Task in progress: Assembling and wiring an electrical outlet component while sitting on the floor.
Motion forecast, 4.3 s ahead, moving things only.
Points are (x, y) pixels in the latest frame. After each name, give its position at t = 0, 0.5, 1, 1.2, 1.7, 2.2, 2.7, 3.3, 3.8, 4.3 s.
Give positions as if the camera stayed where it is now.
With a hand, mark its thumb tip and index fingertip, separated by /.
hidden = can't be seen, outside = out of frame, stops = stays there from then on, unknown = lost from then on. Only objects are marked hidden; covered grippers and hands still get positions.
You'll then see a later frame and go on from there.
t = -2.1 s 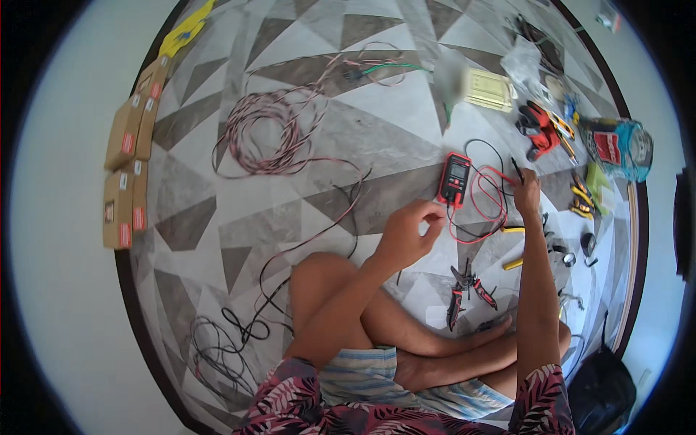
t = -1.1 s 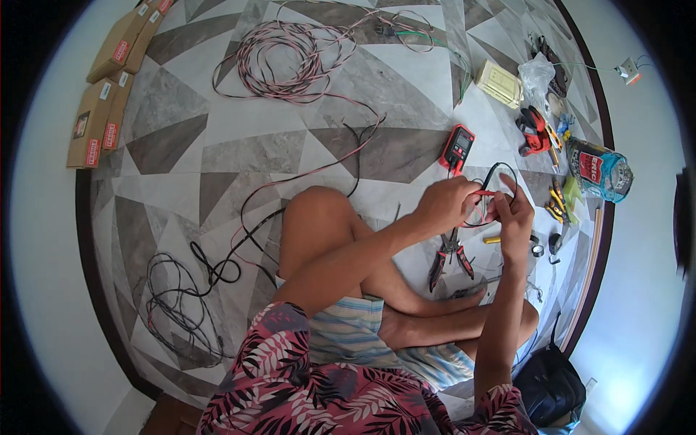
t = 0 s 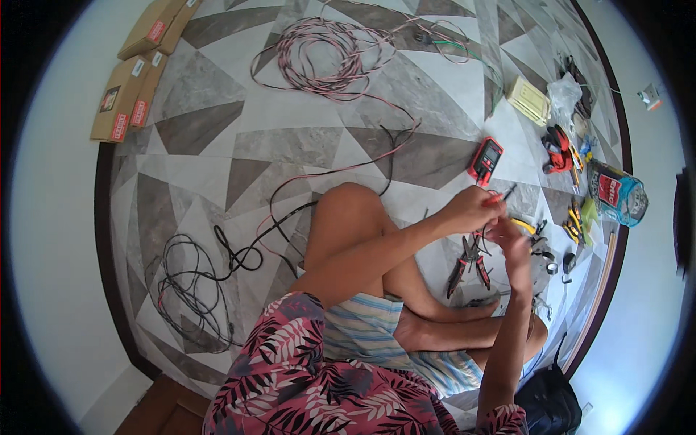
red multimeter probe: (495, 199) (480, 185) (474, 197) (474, 196) (480, 192) (441, 172) (449, 174) (480, 168) (464, 168) (440, 152)
black multimeter probe: (509, 194) (507, 198) (505, 211) (505, 211) (483, 201) (458, 189) (466, 191) (499, 184) (485, 184) (462, 164)
left hand: (503, 208)/(497, 219) (487, 189)/(495, 179) (498, 201)/(494, 198) (497, 198)/(493, 195) (482, 176)/(486, 172) (397, 147)/(383, 142) (406, 175)/(418, 163) (429, 172)/(423, 149) (457, 171)/(464, 150) (428, 143)/(432, 143)
right hand: (517, 231)/(495, 218) (506, 204)/(511, 183) (500, 212)/(504, 203) (500, 210)/(503, 201) (465, 188)/(464, 190) (445, 176)/(441, 182) (454, 176)/(446, 179) (480, 169)/(475, 169) (463, 171)/(461, 175) (445, 157)/(445, 153)

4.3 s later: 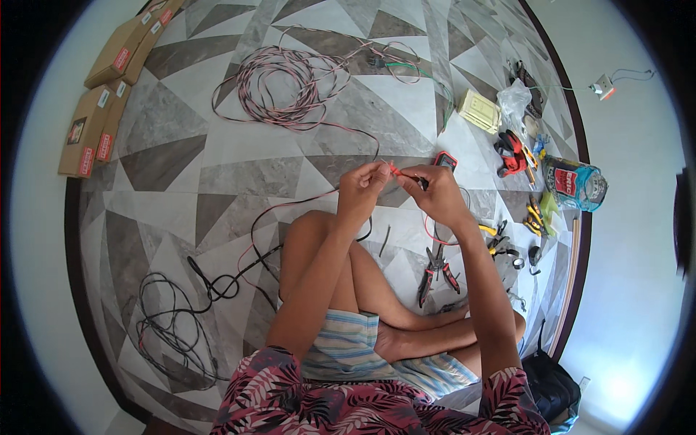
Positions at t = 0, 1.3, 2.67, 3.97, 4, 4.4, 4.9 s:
red multimeter probe: (398, 172) (367, 167) (362, 163) (352, 171) (356, 172) (365, 173) (375, 175)
black multimeter probe: (421, 183) (387, 141) (326, 87) hidden hidden (293, 107) (278, 107)
coiled red and black wire: (278, 87) (262, 90) (256, 91) (276, 82) (279, 82) (269, 78) (265, 77)
tangled black cable: (189, 315) (171, 281) (168, 283) (185, 290) (183, 286) (175, 282) (173, 283)
left hand: (387, 166)/(390, 165) (349, 152)/(351, 149) (341, 155)/(347, 158) (334, 168)/(334, 165) (338, 169)/(338, 165) (349, 164)/(351, 162) (354, 169)/(353, 165)
right hand: (404, 178)/(404, 174) (368, 153)/(369, 148) (314, 93)/(316, 88) (314, 106)/(314, 106) (322, 106)/(320, 105) (288, 111)/(289, 106) (285, 114)/(287, 115)

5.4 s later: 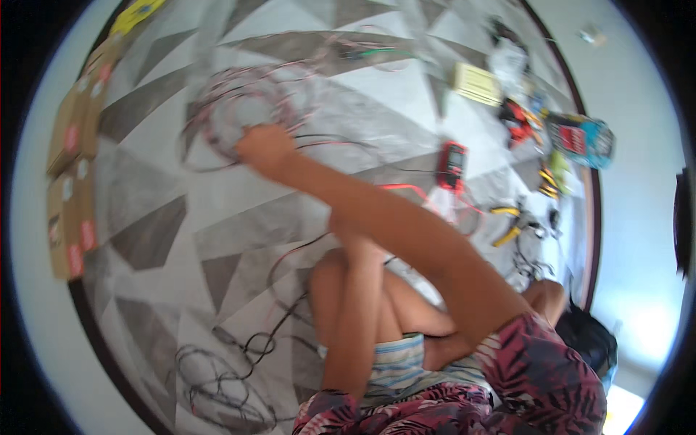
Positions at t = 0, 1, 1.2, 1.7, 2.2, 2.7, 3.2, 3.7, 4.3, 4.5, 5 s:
red multimeter probe: (391, 187) (385, 189) (382, 189) (399, 192) (396, 193) (404, 179) (388, 197) (394, 188) (398, 186) (396, 187) (391, 184)
black multimeter probe: hidden hidden hidden hidden (412, 185) (426, 178) (413, 195) (421, 186) (418, 184) stops
coiled red and black wire: (246, 113) (256, 107) (253, 109) (255, 110) (230, 125) (239, 123) (243, 120) (237, 126) (235, 132) stops
tangled black cable: (234, 375) (238, 375) (237, 376) (236, 377) (223, 387) (227, 383) (225, 381) (227, 388) stops
left hand: (372, 201)/(365, 197) (350, 198)/(351, 190) (350, 199)/(352, 192) (357, 194)/(357, 186) (386, 195)/(382, 188) (346, 214)/(330, 230) (357, 195)/(339, 199) (375, 182)/(376, 176) (383, 189)/(382, 181) (379, 189)/(378, 181) (374, 188)/(376, 182)
right hand: (251, 155)/(254, 153) (246, 158)/(251, 155) (246, 160)/(250, 156) (261, 160)/(262, 155) (396, 205)/(392, 200) (401, 185)/(396, 184) (388, 206)/(389, 200) (402, 191)/(400, 182) (400, 191)/(398, 182) (398, 191)/(397, 182) (396, 192)/(392, 181)

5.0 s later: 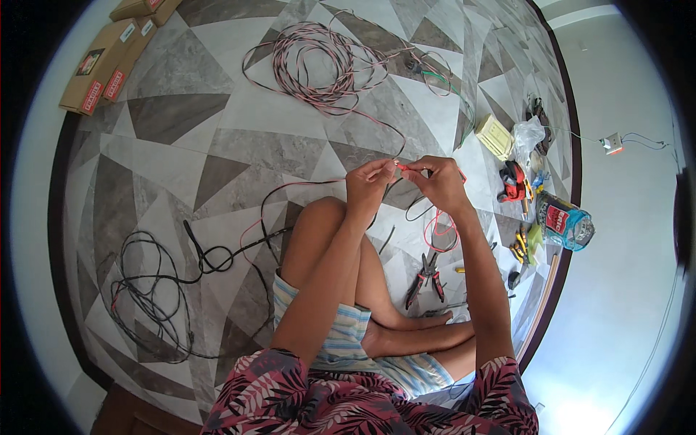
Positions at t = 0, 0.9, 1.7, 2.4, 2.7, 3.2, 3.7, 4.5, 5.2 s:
red multimeter probe: (406, 167) (382, 170) (358, 166) (354, 163) (357, 163) (476, 177) (549, 396) (502, 340) (448, 281)
black multimeter probe: (425, 173) (350, 87) hidden hidden hidden (494, 206) hidden hidden (456, 293)
coiled red and black wire: (315, 65) (312, 65) (328, 61) (335, 61) (328, 65) (341, 78) stops
tangled black cable: (167, 281) (166, 284) (171, 279) (169, 278) (166, 280) (159, 246) hidden hidden (197, 292)
left hand: (392, 164)/(393, 162) (359, 159)/(362, 160) (350, 158)/(352, 156) (347, 157)/(350, 156) (339, 157)/(341, 156) (302, 117)/(306, 113) (393, 192)/(395, 186) (445, 386)/(457, 378) (373, 401)/(357, 377)
right hand: (407, 175)/(407, 166) (341, 88)/(344, 86) (338, 95)/(341, 92) (334, 91)/(340, 89) (349, 123)/(366, 130) (483, 192)/(478, 188) (563, 399)/(559, 391) (493, 265)/(493, 265) (447, 370)/(457, 367)

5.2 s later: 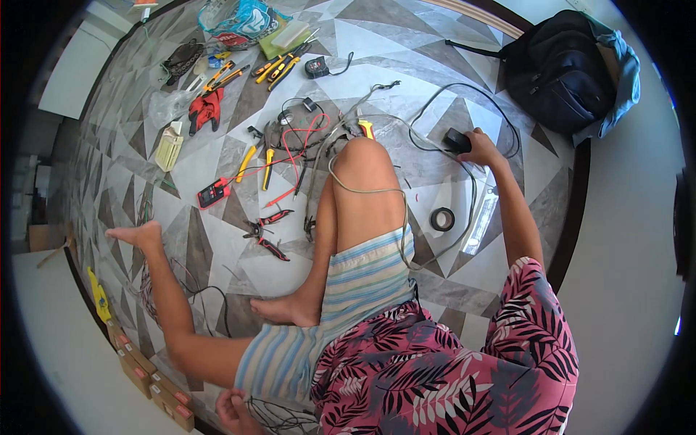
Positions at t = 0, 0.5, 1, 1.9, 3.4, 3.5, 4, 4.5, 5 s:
dark gray outlet box with cord: (457, 141) (351, 199) (239, 279) (277, 303) (270, 278) stops
black and yellow screwdriver: hidden hidden hidden hidden (331, 257) (328, 286) (315, 299) (312, 301) (263, 285)
left hand: (234, 395)/(230, 387) (281, 277)/(264, 236) (227, 299)/(206, 276) (282, 311)/(274, 290) (248, 269)/(266, 258) (248, 269)/(267, 257) (250, 270)/(266, 258) (256, 272)/(269, 262) (247, 274)/(260, 263)
right hand: (462, 157)/(464, 137) (372, 186)/(344, 195) (310, 215)/(304, 207) (332, 101)/(333, 94) (347, 279)/(338, 258) (346, 300)/(339, 281) (332, 312)/(328, 291) (324, 296)/(322, 302) (269, 271)/(278, 265)

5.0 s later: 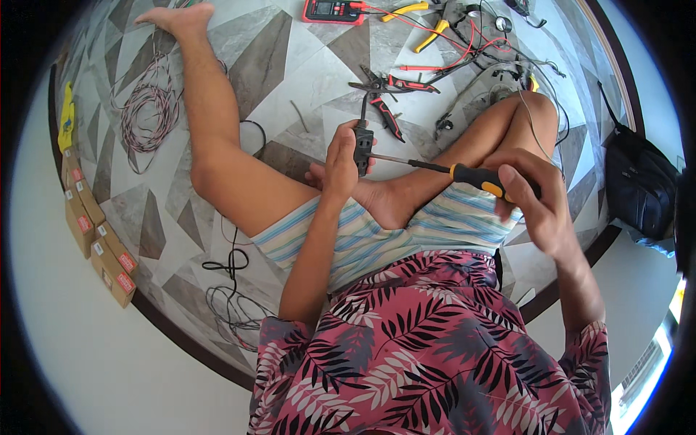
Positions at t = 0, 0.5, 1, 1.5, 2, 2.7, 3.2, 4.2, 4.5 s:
dark gray outlet box with cord: (362, 150) (363, 157) (359, 149) (358, 152) (359, 151) (357, 155) (360, 152) (352, 150) (348, 145)
black and yellow screwdriver: (451, 171) (450, 182) (441, 168) (445, 174) (442, 168) (445, 179) (440, 179) (434, 154) (447, 145)
left hand: (344, 125)/(363, 122) (350, 131)/(368, 131) (340, 127)/(362, 121) (342, 131)/(360, 126) (340, 130)/(360, 124) (337, 133)/(357, 126) (338, 130)/(360, 122) (331, 127)/(355, 120) (324, 124)/(350, 117)
right hand: (508, 172)/(497, 165) (487, 199)/(472, 175) (496, 172)/(494, 163) (491, 198)/(474, 177) (484, 182)/(492, 164) (485, 204)/(502, 180) (481, 225)/(506, 173) (497, 184)/(513, 136) (514, 179)/(516, 134)

